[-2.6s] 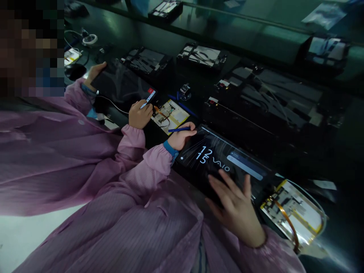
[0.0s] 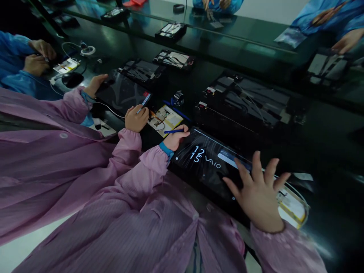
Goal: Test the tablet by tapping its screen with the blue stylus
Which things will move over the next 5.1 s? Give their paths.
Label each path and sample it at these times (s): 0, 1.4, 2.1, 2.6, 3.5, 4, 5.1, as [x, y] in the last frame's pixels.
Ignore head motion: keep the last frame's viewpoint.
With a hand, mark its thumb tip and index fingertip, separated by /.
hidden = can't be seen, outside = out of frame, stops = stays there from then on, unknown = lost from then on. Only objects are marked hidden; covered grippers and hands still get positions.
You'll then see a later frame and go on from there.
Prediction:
blue stylus: [175, 131] [174, 132] [176, 133] [179, 134] [204, 156] [260, 206] [260, 204]
left hand: [142, 109]/[142, 110] [170, 118]/[164, 121] [191, 134]/[184, 131] [195, 135]/[186, 132] [207, 148]/[207, 149] [265, 197]/[261, 198] [259, 194]/[258, 198]
right hand: [216, 181]/[220, 165] [215, 184]/[214, 171] [276, 202]/[284, 194] [280, 203]/[286, 195] [267, 197]/[258, 193] [267, 194]/[262, 195] [266, 192]/[263, 196]

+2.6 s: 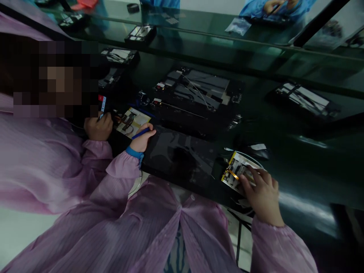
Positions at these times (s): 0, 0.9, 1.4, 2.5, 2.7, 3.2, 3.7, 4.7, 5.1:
blue stylus: [141, 133] [168, 149] [226, 182] [226, 180] [226, 181] [226, 183] [228, 184] [186, 167] [169, 161]
left hand: [157, 131]/[150, 131] [171, 142]/[169, 142] [228, 172]/[226, 174] [224, 171]/[225, 175] [226, 171]/[225, 178] [225, 173]/[227, 179] [229, 180]/[230, 180] unknown
right hand: [240, 174]/[247, 166] [230, 172]/[224, 171] [229, 169]/[227, 172] [229, 168]/[228, 172] [231, 173]/[228, 172] [227, 178]/[223, 171] [229, 179]/[225, 172] [246, 180]/[248, 168] [247, 180]/[247, 167]

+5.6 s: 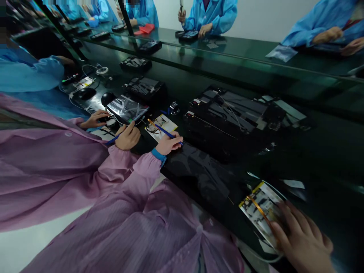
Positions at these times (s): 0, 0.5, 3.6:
blue stylus: [167, 133] [169, 128] [158, 161]
left hand: [186, 136]/[179, 142] [183, 131]/[176, 137] [188, 159]/[180, 158]
right hand: [273, 218]/[275, 202] [272, 218]/[278, 196] [284, 219]/[306, 197]

